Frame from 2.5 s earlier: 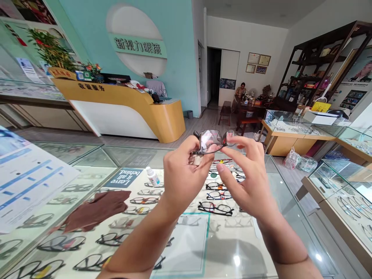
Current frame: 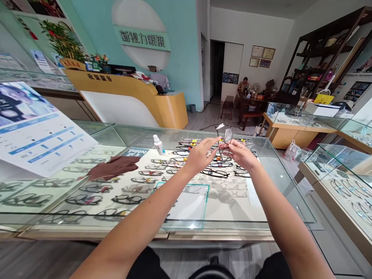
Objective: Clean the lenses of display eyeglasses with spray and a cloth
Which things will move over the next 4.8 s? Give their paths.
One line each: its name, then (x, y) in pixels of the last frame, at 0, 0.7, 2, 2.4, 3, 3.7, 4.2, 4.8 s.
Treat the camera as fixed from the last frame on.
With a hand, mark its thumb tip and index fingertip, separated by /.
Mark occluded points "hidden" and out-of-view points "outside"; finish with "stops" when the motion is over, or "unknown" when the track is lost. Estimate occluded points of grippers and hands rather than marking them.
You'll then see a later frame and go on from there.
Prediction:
dark thin-framed eyeglasses: (224, 143) (241, 132) (243, 134) (241, 137) (229, 141) (226, 142) (219, 147) (221, 146)
small white spray bottle: (159, 145) (159, 145) (184, 137) (209, 142) (207, 144) (206, 147) stops
beige cleaning cloth: hidden hidden hidden (205, 157) (205, 159) (202, 161) (201, 164) (202, 165)
left hand: (215, 148)/(220, 137) (213, 145)/(209, 134) (190, 131)/(187, 134) (213, 137)/(211, 140) (214, 140)/(211, 142) (203, 129)/(210, 149) (213, 137)/(210, 152) (214, 139)/(212, 154)
right hand: (229, 144)/(229, 147) (242, 134)/(242, 135) (242, 133)/(246, 137) (240, 135)/(243, 139) (227, 142)/(231, 146) (225, 144)/(228, 148) (217, 151)/(222, 154) (221, 149)/(224, 152)

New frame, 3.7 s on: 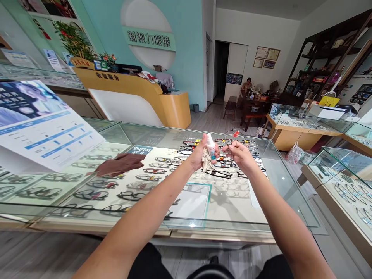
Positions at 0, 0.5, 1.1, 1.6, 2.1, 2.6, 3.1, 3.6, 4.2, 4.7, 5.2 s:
dark thin-framed eyeglasses: (230, 143) (223, 148) (225, 146) (232, 142) (234, 142) (234, 143) (235, 142) (229, 151) stops
small white spray bottle: (211, 147) (212, 148) (213, 148) (218, 152) (166, 134) (167, 140) stops
beige cleaning cloth: (206, 161) (205, 164) (205, 165) hidden hidden hidden hidden (209, 147) (219, 159) (217, 158) (219, 161)
left hand: (208, 129)/(213, 149) (217, 138)/(214, 153) (218, 139)/(215, 154) (223, 146)/(217, 157) (174, 130)/(170, 132) (176, 140)/(170, 140) (172, 130)/(163, 131) (213, 150)/(212, 140) (224, 146)/(220, 146) (223, 153)/(221, 148) (226, 147)/(222, 149)
right hand: (229, 145)/(232, 149) (221, 152)/(226, 155) (225, 150)/(228, 153) (231, 143)/(234, 147) (232, 142)/(236, 147) (232, 143)/(236, 147) (232, 142)/(236, 146) (231, 152)/(235, 156) (229, 154)/(233, 159) stops

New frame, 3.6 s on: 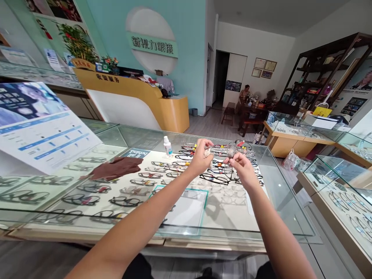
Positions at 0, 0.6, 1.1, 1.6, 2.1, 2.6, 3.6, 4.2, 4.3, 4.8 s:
dark thin-framed eyeglasses: (228, 157) (226, 157) (227, 156) (228, 158) (235, 154) (236, 157) (236, 161) (235, 159) stops
beige cleaning cloth: (208, 153) (217, 164) (216, 163) (218, 167) (223, 163) (223, 159) (228, 168) (226, 170) stops
left hand: (211, 156)/(211, 145) (223, 152)/(218, 151) (221, 159)/(220, 153) (225, 153)/(221, 154) (228, 158)/(221, 156) (221, 149)/(214, 154) (234, 167)/(226, 165) (234, 167)/(230, 173) (235, 170)/(233, 171) (230, 163)/(233, 170)

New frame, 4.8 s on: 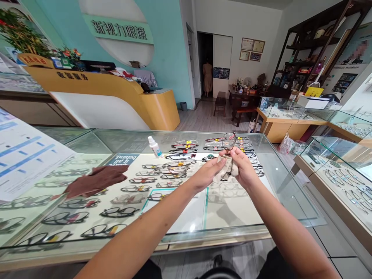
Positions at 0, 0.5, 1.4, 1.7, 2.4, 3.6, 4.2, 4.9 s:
dark thin-framed eyeglasses: (229, 153) (230, 149) (227, 151) (228, 150) (225, 148) (217, 156) (221, 158) (222, 157)
beige cleaning cloth: (224, 167) (224, 165) (224, 166) (226, 166) (223, 166) (213, 151) stops
left hand: (227, 158)/(231, 165) (237, 170)/(230, 164) (227, 156)/(223, 166) (231, 161)/(231, 163) (232, 161)/(223, 163) (213, 144)/(215, 155) (225, 157)/(219, 154) (226, 160)/(221, 152)
right hand: (230, 150)/(230, 155) (231, 150)/(231, 154) (229, 151)/(232, 157) (231, 150)/(232, 154) (227, 153)/(229, 157) (217, 162)/(221, 164) (219, 162)/(219, 164) (222, 159)/(223, 163)

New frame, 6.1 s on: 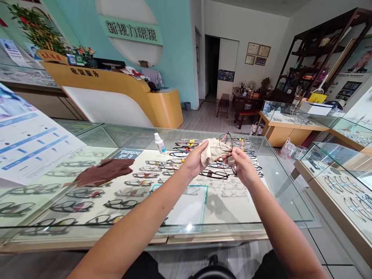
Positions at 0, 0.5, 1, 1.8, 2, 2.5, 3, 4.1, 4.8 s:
dark thin-framed eyeglasses: (227, 152) (229, 151) (230, 148) (237, 147) (226, 142) (222, 156) (221, 148) (221, 144) (230, 98)
beige cleaning cloth: (212, 152) (209, 150) (221, 152) (209, 155) (208, 156) (210, 160) (202, 153) (199, 151) (190, 99)
left hand: (209, 140)/(216, 140) (205, 139)/(211, 137) (219, 146)/(224, 148) (221, 150)/(215, 159) (222, 153)/(215, 139) (225, 159)/(220, 138) (219, 150)/(204, 137) (217, 147)/(204, 134) (225, 108)/(201, 85)
right hand: (230, 150)/(231, 156) (231, 150)/(233, 154) (224, 155)/(226, 158) (236, 148)/(235, 149) (234, 149)/(231, 152) (230, 154)/(229, 161) (231, 153)/(240, 143) (229, 152)/(239, 141) (243, 111)/(254, 94)

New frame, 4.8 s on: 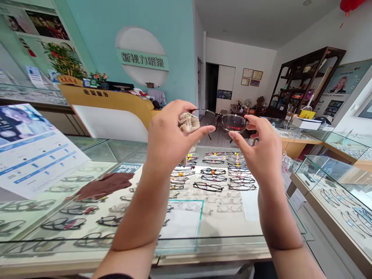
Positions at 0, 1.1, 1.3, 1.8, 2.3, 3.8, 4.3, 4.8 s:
dark thin-framed eyeglasses: (220, 122) (228, 122) (227, 117) (226, 115) (228, 118) (225, 119) (223, 114) (224, 115)
beige cleaning cloth: (188, 123) (194, 125) (192, 124) (192, 126) stops
left hand: (216, 130)/(198, 113) (218, 131)/(209, 113) (215, 126)/(203, 105) (215, 126)/(202, 108) (217, 126)/(204, 110) (218, 128)/(204, 109) (214, 123)/(200, 102) (212, 122)/(200, 107)
right hand: (230, 132)/(239, 119) (236, 129)/(245, 121) (238, 127)/(246, 118) (239, 124)/(244, 112) (242, 126)/(248, 115) (236, 129)/(235, 127) (235, 122)/(241, 107) (236, 123)/(244, 107)

